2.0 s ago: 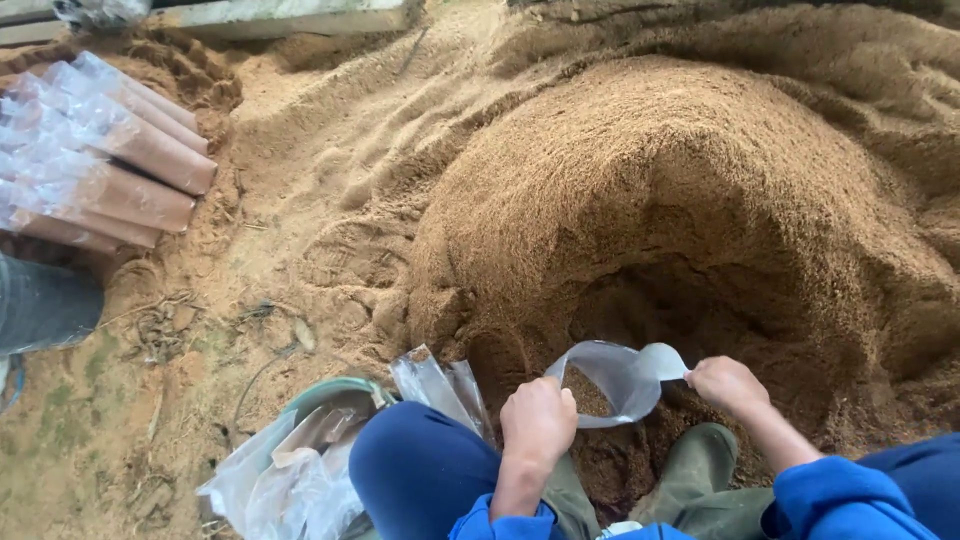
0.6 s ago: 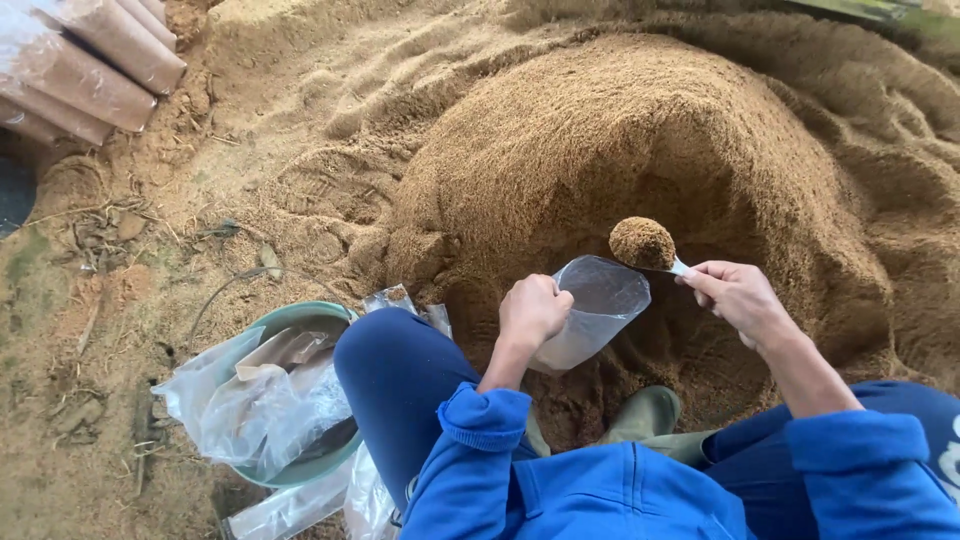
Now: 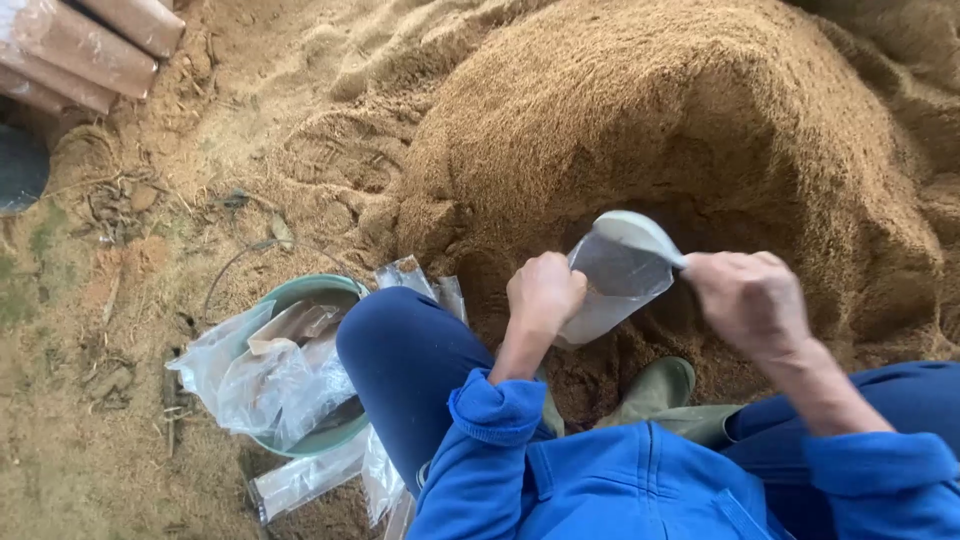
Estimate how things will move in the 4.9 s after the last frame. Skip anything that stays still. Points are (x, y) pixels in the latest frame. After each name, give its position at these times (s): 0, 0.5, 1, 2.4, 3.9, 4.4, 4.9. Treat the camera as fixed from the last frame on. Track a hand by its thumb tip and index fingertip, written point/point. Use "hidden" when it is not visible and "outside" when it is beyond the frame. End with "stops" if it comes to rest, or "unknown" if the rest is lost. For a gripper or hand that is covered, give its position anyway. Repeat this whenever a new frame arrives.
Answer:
white plastic scoop: (641, 237) (679, 256) (632, 255) (650, 228) (657, 223) (678, 201) (620, 259)
right hand: (696, 259)/(691, 268) (706, 278)/(698, 275) (638, 261)/(635, 262) (700, 262)/(696, 257) (664, 228)/(660, 224) (713, 233)/(710, 221) (669, 290)/(664, 290)

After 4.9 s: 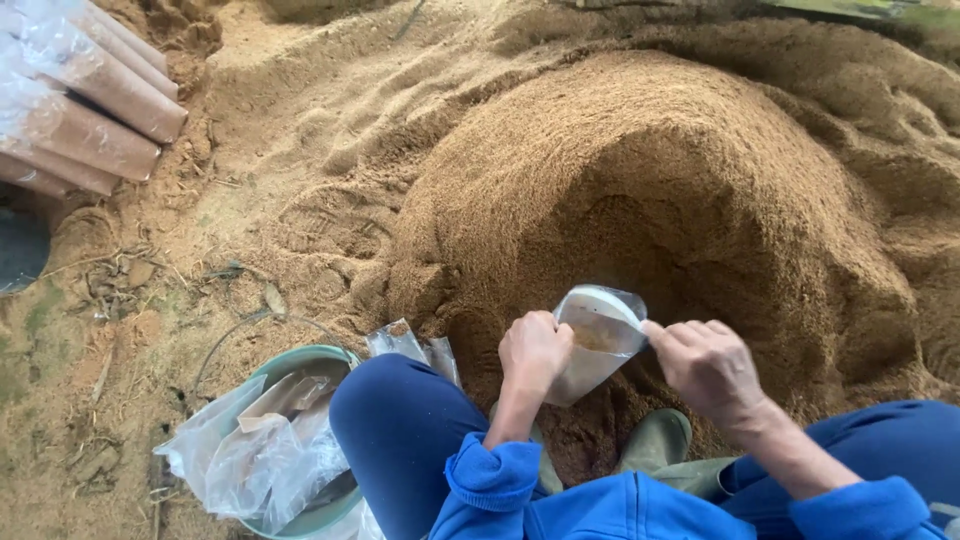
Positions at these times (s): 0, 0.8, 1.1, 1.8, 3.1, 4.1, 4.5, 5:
clear plastic bag with sawdust: (595, 347) (600, 336) (602, 334) (613, 332) (611, 340) (617, 340) stops
white plastic scoop: (607, 307) (732, 188) (704, 173) (647, 189) (732, 184) (673, 132) (662, 177) (650, 228)
left hand: (560, 334)/(558, 342) (563, 333)/(556, 346) (564, 332)/(557, 347) (576, 333)/(570, 354) (574, 339)/(570, 355) (581, 341)/(578, 362) stops
right hand: (659, 337)/(653, 337) (759, 224)/(755, 214) (721, 197)/(715, 195) (683, 221)/(688, 230) (758, 212)/(756, 217) (701, 157)/(697, 155) (673, 234)/(653, 223) (694, 250)/(689, 253)

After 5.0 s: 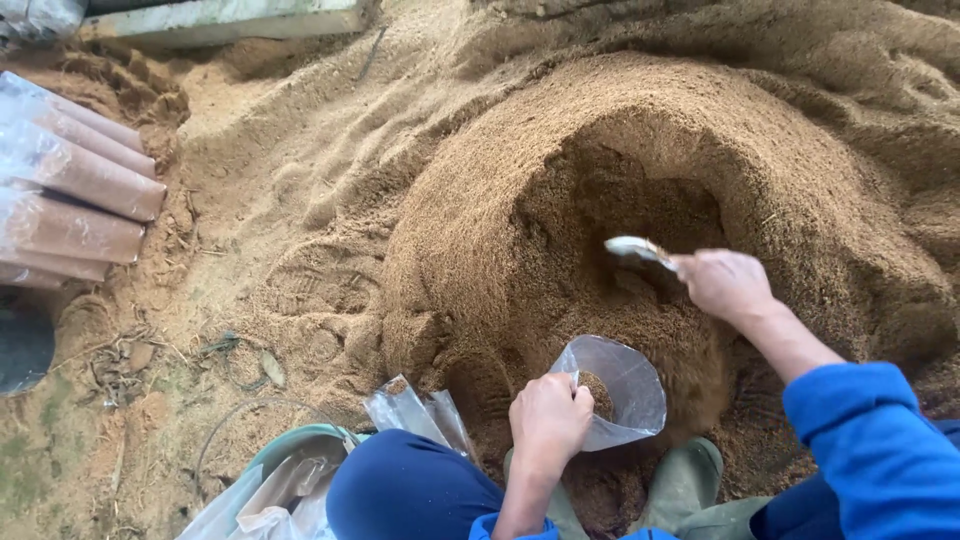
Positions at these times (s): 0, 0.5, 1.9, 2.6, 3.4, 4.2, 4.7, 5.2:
clear plastic bag with sawdust: (612, 390) (610, 386) (614, 390) (590, 430) (606, 402) (600, 406) (575, 399) (574, 437)
white plastic scoop: (638, 249) (557, 236) hidden hidden (679, 302) (612, 368) (588, 380) (582, 412)
left hand: (576, 395)/(572, 411) (578, 389)/(573, 409) (581, 394)/(571, 412) (560, 418)/(553, 434) (574, 393)/(569, 411) (557, 405)/(553, 420) (537, 414)/(530, 431) (544, 460)/(535, 471)
right hand: (686, 268)/(682, 270) (582, 248)/(587, 259) (692, 273)/(668, 265) (671, 318)/(677, 343) (730, 330)/(719, 321) (659, 386)/(670, 400) (631, 392)/(640, 407) (627, 442)/(641, 435)

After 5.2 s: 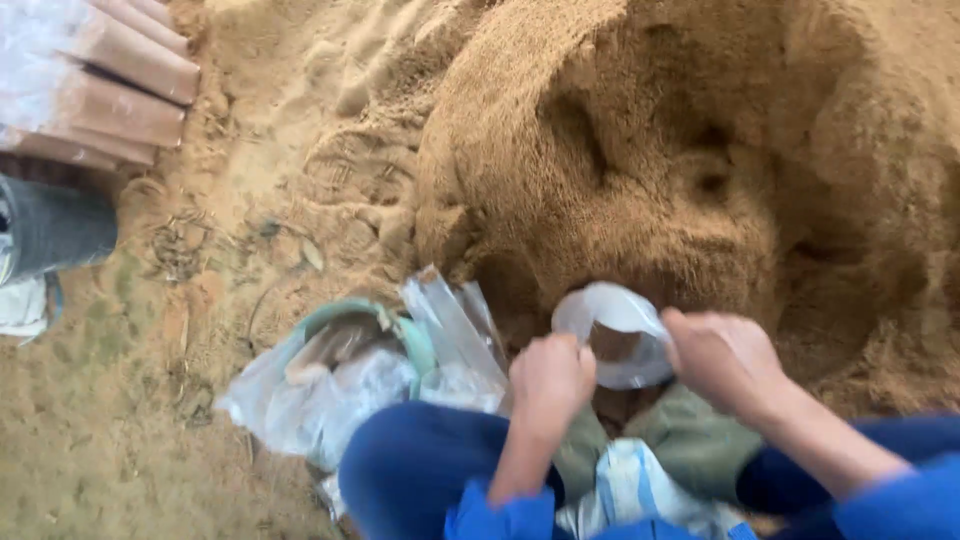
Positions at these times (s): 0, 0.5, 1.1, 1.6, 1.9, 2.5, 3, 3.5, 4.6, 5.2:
clear plastic bag with sawdust: (614, 336) (602, 344) (603, 366) (611, 361) (607, 365) (630, 386) (621, 393) (608, 386) (609, 369) (612, 381)
white plastic scoop: (624, 314) (595, 320) (612, 338) (619, 340) (612, 344) (629, 358) (618, 365) (607, 352) (664, 324) (725, 298)
left hand: (582, 355)/(571, 366) (577, 386)/(572, 381) (601, 407)/(584, 390) (620, 397)/(596, 384) (596, 401)/(588, 389) (592, 416)/(588, 396) (584, 408)/(577, 405) (574, 404)/(572, 395) (570, 386)/(567, 382) (575, 388)/(562, 395)
right hand: (670, 343)/(685, 338) (646, 331)/(645, 330) (655, 370)/(652, 355) (655, 373)/(647, 359) (652, 375)/(642, 366) (663, 403)/(661, 400) (664, 405)/(669, 397) (652, 391)/(656, 381) (737, 352)/(734, 368) (742, 326)/(735, 325)

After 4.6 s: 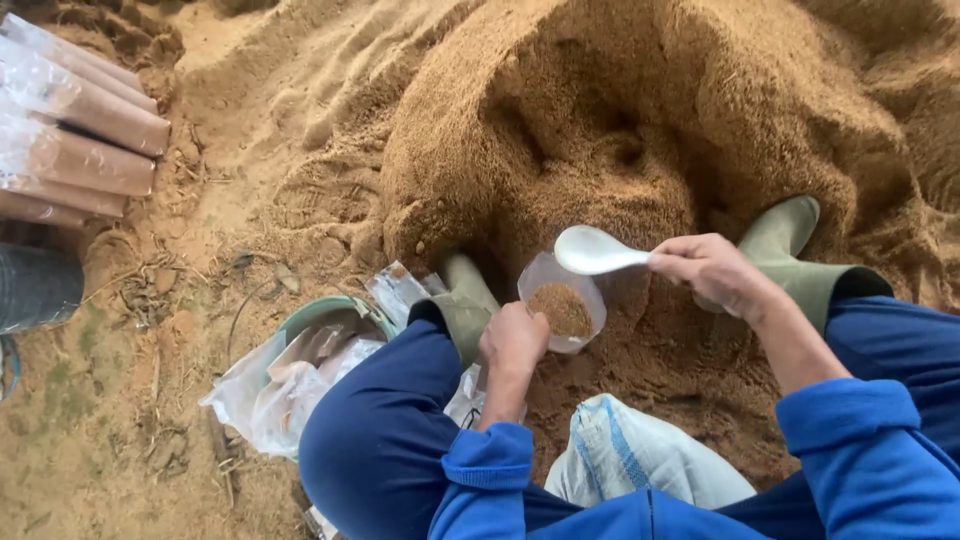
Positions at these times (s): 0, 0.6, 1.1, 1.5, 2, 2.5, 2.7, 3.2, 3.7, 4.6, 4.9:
white plastic scoop: (597, 252) (656, 261) (621, 249) (645, 240) (585, 274) (647, 234) (670, 302) (640, 287) (642, 259) (582, 270) (659, 280)
right hand: (653, 262)/(654, 276) (672, 281)/(669, 283) (639, 272)/(637, 269) (688, 270)/(682, 263) (636, 298)/(648, 322) (685, 277)/(682, 280) (697, 329)/(693, 327) (645, 294)/(643, 294) (679, 288)/(672, 285) (625, 295)/(630, 292) (687, 304)/(690, 309)

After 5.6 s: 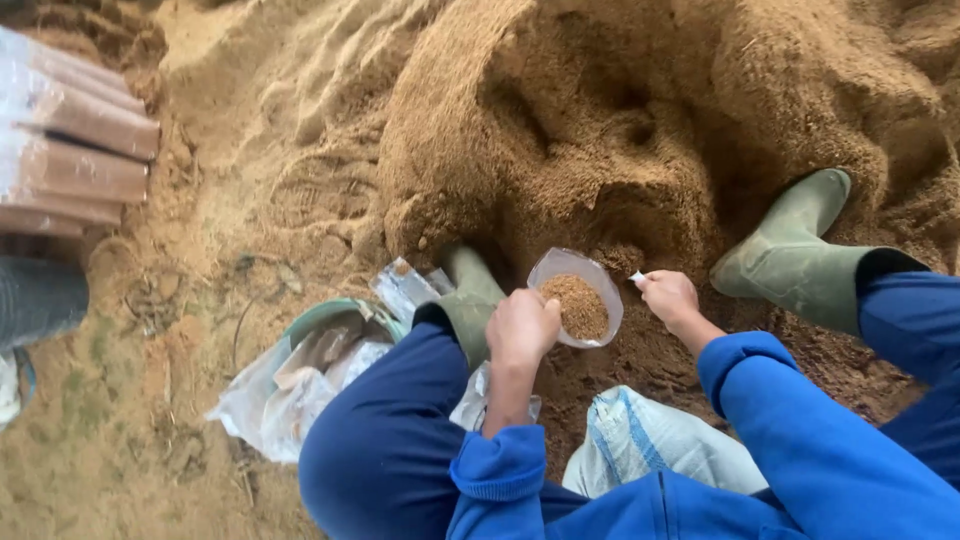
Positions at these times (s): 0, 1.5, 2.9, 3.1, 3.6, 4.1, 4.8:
clear plastic bag with sawdust: (576, 299) (576, 310) (570, 309) (566, 307) (566, 303) (573, 270) (564, 285)
white plastic scoop: (631, 273) (654, 244) (644, 230) (630, 229) (560, 288) hidden hidden
left hand: (551, 309)/(553, 321) (539, 320)/(532, 318) (534, 320)/(531, 321) (528, 323)/(534, 327) (535, 309)/(536, 305) (540, 298)/(538, 299) (537, 309)/(539, 307)
right hand: (640, 285)/(640, 282) (696, 286)/(692, 286) (686, 258)/(682, 258) (692, 256)/(680, 256) (609, 298)/(615, 302) (579, 297)/(583, 297) (575, 310)/(587, 309)

